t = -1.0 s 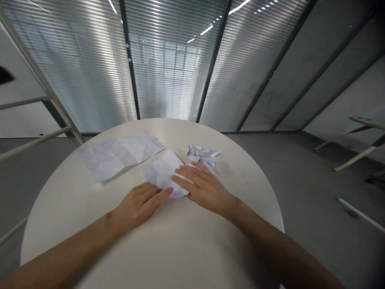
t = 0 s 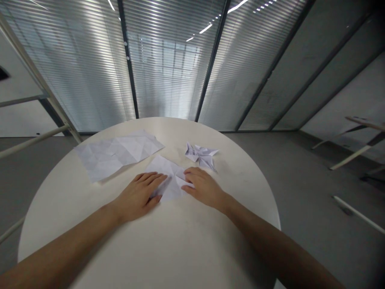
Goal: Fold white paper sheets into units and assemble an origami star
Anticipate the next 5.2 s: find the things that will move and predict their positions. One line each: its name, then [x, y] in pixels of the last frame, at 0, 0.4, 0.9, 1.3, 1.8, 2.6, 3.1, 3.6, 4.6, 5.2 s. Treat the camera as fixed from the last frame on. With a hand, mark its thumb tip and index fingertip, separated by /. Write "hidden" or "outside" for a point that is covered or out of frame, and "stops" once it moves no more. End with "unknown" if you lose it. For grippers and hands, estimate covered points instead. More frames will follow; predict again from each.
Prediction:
left hand: [159, 196]/[169, 178] [162, 203]/[175, 194] [162, 222]/[174, 205] [154, 223]/[176, 211] [146, 219]/[173, 205] [158, 187]/[161, 170] [160, 189]/[163, 186] [169, 200]/[160, 192] [159, 180]/[160, 168] [159, 180]/[158, 159]
right hand: [184, 187]/[187, 186] [186, 187]/[183, 186] [174, 199]/[178, 186] [174, 204]/[175, 179] [173, 199]/[173, 182] [173, 207]/[170, 189] [172, 206]/[170, 187] [176, 189]/[173, 186] [177, 175]/[176, 156] [177, 176]/[174, 158]

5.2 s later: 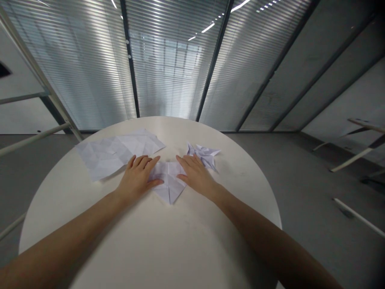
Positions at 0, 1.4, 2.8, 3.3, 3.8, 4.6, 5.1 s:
folded white paper sheet: [168, 180] [169, 190] [172, 193] [169, 171] [169, 175] [173, 175] [173, 175]
left hand: [160, 179]/[160, 158] [160, 188]/[159, 177] [159, 179]/[153, 180] [143, 170]/[152, 171] [157, 188]/[158, 187] [155, 181]/[168, 179] [156, 188]/[168, 185]
right hand: [178, 175]/[176, 158] [182, 189]/[183, 182] [184, 192]/[185, 185] [192, 171]/[183, 171] [181, 189]/[184, 188] [195, 177]/[190, 179] [189, 187]/[179, 186]

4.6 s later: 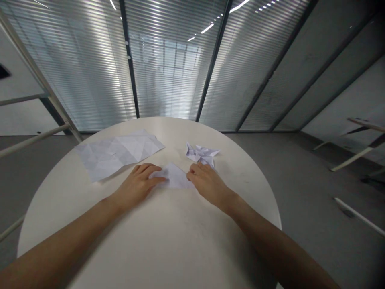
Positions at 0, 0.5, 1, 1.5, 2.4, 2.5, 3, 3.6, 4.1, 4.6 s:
folded white paper sheet: [171, 177] [171, 177] [172, 176] [177, 175] [165, 184] [165, 184] [168, 183] [190, 166] [174, 182] [169, 188]
left hand: [154, 182]/[167, 181] [154, 189]/[167, 187] [161, 189]/[163, 186] [160, 185]/[162, 183] [174, 182]/[172, 176] [175, 186]/[171, 177] [173, 186]/[166, 175] [172, 197]/[186, 176] [162, 177]/[168, 166] unknown
right hand: [194, 178]/[189, 180] [188, 189]/[178, 187] [194, 188]/[191, 190] [196, 172]/[187, 165] [161, 204]/[170, 166] [161, 209]/[168, 166] [172, 200]/[166, 166] [179, 177]/[178, 180] [182, 177]/[178, 168] [182, 179]/[173, 171]

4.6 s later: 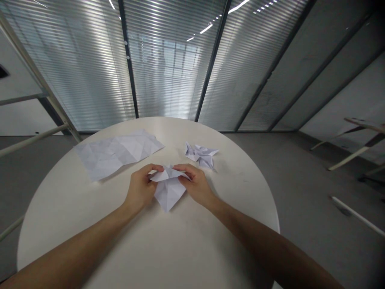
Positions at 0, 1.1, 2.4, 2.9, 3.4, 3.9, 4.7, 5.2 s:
folded white paper sheet: [169, 186] [171, 193] [170, 193] [171, 192] [170, 191] [171, 190] [170, 179] [178, 194]
right hand: [181, 178]/[173, 170] [184, 204]/[178, 197] [183, 206]/[180, 201] [193, 193]/[178, 191] [182, 189]/[176, 190] [180, 184]/[176, 186] [181, 183]/[180, 171] [182, 182]/[177, 175]

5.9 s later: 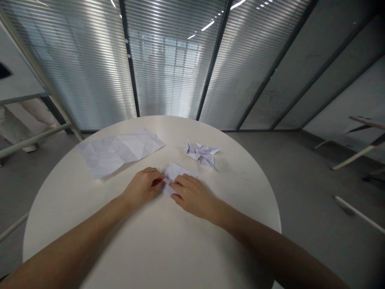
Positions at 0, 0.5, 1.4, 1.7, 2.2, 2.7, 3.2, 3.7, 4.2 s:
folded white paper sheet: [176, 178] [177, 177] [175, 178] [174, 182] stops
left hand: [164, 182]/[165, 184] [165, 179]/[157, 184] [170, 197]/[177, 187] [170, 198]/[171, 188] [164, 189]/[163, 191] [162, 181]/[163, 181] [160, 182]/[172, 179] [162, 181]/[171, 178] [161, 180]/[166, 170]
right hand: [173, 196]/[171, 189] [174, 196]/[169, 187] [184, 190]/[178, 188] [180, 203]/[176, 195] [183, 202]/[178, 185] [185, 179]/[183, 180] [183, 179]/[180, 171] [183, 182]/[181, 170] [184, 179]/[184, 176]

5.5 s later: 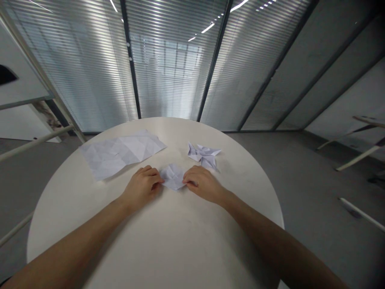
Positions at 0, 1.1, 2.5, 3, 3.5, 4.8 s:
folded white paper sheet: [173, 177] [174, 181] [172, 186] [173, 188] [174, 188] [176, 191]
left hand: [158, 183]/[165, 184] [158, 180]/[162, 174] [174, 195]/[164, 189] [175, 198]/[165, 190] [175, 201]/[165, 190] [165, 195]/[178, 173]
right hand: [189, 183]/[184, 185] [188, 178]/[186, 169] [178, 190]/[174, 182] [181, 191]/[176, 185] [185, 195]/[176, 188] [181, 180]/[177, 183]

